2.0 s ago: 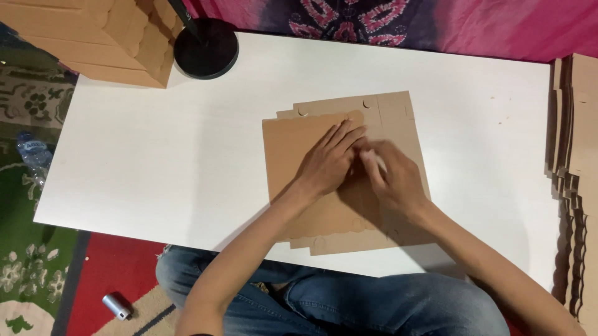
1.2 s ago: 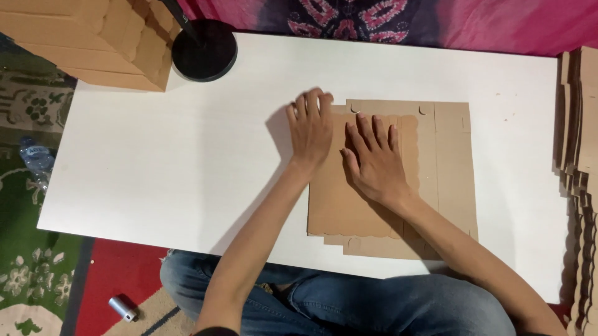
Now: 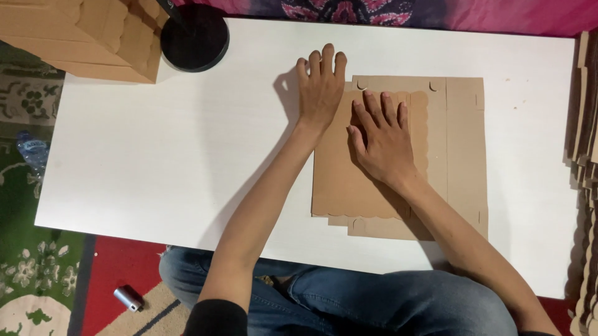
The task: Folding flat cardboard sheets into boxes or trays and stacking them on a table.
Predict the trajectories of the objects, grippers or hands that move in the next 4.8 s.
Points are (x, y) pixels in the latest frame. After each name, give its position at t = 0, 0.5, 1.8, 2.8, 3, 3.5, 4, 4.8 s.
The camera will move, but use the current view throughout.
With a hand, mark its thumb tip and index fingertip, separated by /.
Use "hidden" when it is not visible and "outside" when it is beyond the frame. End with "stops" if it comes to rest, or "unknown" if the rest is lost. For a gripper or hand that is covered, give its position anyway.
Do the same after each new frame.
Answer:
flat brown cardboard box blank: (399, 157) (402, 159) (399, 160) (400, 161) (399, 159) (402, 161) (394, 154) (390, 149)
left hand: (330, 68)/(335, 53) (334, 150)/(335, 143) (326, 81)/(335, 77) (328, 115)/(340, 116) (328, 62)/(340, 58) (309, 98)/(320, 77) (317, 115)/(321, 82) (329, 118)/(322, 86)
right hand: (351, 130)/(359, 100) (352, 131)/(359, 104) (351, 131)/(356, 105) (354, 131)/(359, 106) (354, 130)/(359, 104) (356, 132)/(363, 108) (391, 115)/(408, 97) (453, 91)/(436, 86)

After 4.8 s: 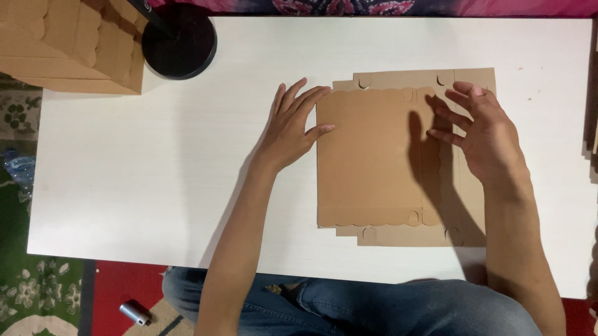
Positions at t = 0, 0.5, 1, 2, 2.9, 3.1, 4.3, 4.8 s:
flat brown cardboard box blank: (405, 157) (401, 164) (359, 158) (355, 156) (420, 172) (426, 172) (439, 169) (452, 157)
left hand: (336, 126)/(326, 91) (308, 97)/(318, 83) (290, 117)/(310, 89) (302, 120)/(310, 81) (361, 132)/(339, 97) (343, 133)/(318, 97) (355, 65)/(369, 42) (385, 139)/(394, 119)
right hand: (477, 90)/(454, 84) (467, 100)/(404, 86) (321, 147)/(332, 117) (323, 138)/(339, 96) (395, 138)/(401, 106) (373, 148)/(383, 114) (388, 132)/(395, 103) (385, 145)/(382, 117)

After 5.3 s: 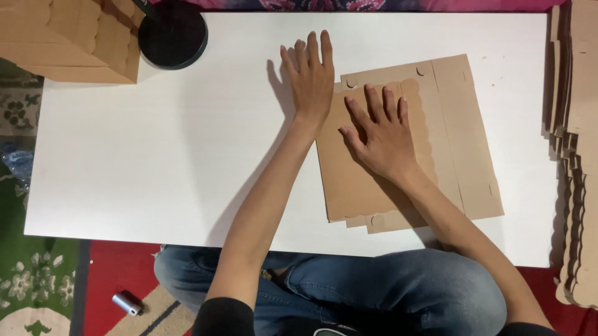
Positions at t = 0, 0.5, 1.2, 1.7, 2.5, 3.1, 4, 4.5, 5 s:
flat brown cardboard box blank: (404, 149) (404, 134) (403, 137) (408, 139) (404, 140) (403, 143) stops
left hand: (316, 67)/(322, 32) (356, 136)/(362, 115) (315, 50)/(323, 21) (333, 145)/(349, 133) (334, 106)/(349, 92) (328, 82)/(335, 68) (336, 130)/(339, 114) (324, 66)/(331, 43) (338, 156)/(344, 142)
right hand: (343, 129)/(350, 94) (349, 113)/(354, 80) (347, 112)/(358, 76) (351, 111)/(361, 82) (351, 118)/(357, 86) (347, 118)/(355, 89) (350, 121)/(361, 89) (349, 118)/(361, 84) (350, 122)/(361, 90)

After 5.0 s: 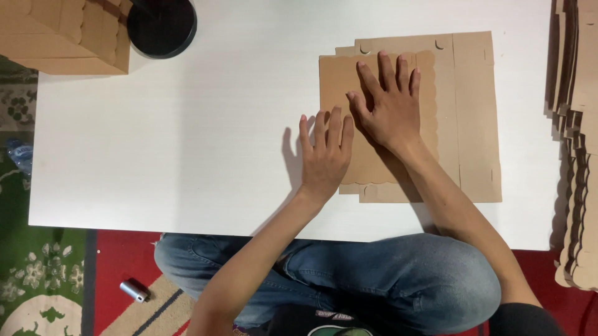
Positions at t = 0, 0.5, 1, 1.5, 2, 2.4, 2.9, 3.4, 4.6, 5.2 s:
left hand: (339, 132)/(345, 116) (318, 32)/(331, 3) (343, 114)/(355, 99) (324, 49)/(337, 27) (333, 66)/(342, 52) (340, 115)/(347, 97) (319, 14)/(332, 3) (357, 116)/(359, 106) (344, 131)/(353, 106) (318, 38)/outside
right hand: (352, 96)/(363, 63) (350, 90)/(359, 58) (352, 91)/(360, 60) (352, 91)/(360, 59) (352, 90)/(359, 58) (352, 93)/(359, 61) (344, 91)/(352, 59) (356, 106)/(353, 73) (353, 105)/(354, 74) (351, 103)/(360, 66)

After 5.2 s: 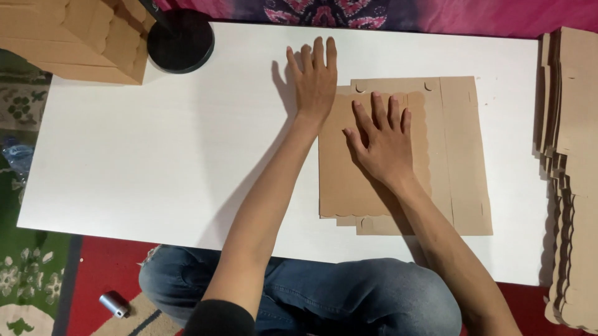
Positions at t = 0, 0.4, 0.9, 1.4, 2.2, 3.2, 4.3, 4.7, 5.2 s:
left hand: (321, 70)/(329, 38) (328, 127)/(344, 111) (332, 95)/(341, 76) (329, 102)/(343, 92) (321, 68)/(338, 52) (337, 73)/(343, 57) (328, 82)/(337, 68) (343, 112)/(346, 106) (335, 134)/(344, 124)
right hand: (348, 132)/(359, 100) (349, 133)/(357, 105) (348, 133)/(357, 105) (347, 133)/(355, 105) (347, 130)/(355, 103) (349, 130)/(358, 105) (346, 132)/(353, 107) (350, 135)/(354, 112) (348, 141)/(349, 111)

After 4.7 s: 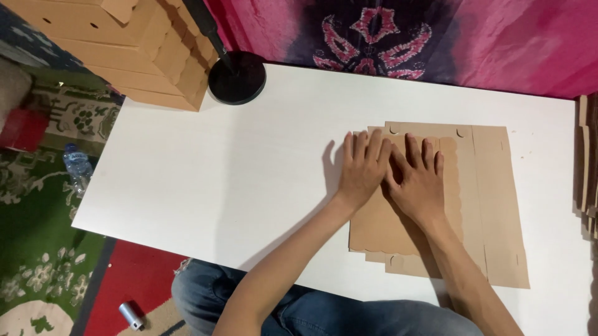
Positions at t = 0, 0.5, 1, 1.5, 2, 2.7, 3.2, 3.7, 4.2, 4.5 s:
left hand: (381, 146)/(385, 140) (371, 165)/(381, 157) (367, 116)/(376, 108) (376, 180)/(385, 170) (375, 113)/(378, 107) (380, 172)/(386, 163) (373, 119)/(381, 100) (379, 194)/(388, 172) (370, 103)/(381, 83) (379, 156)/(391, 147)

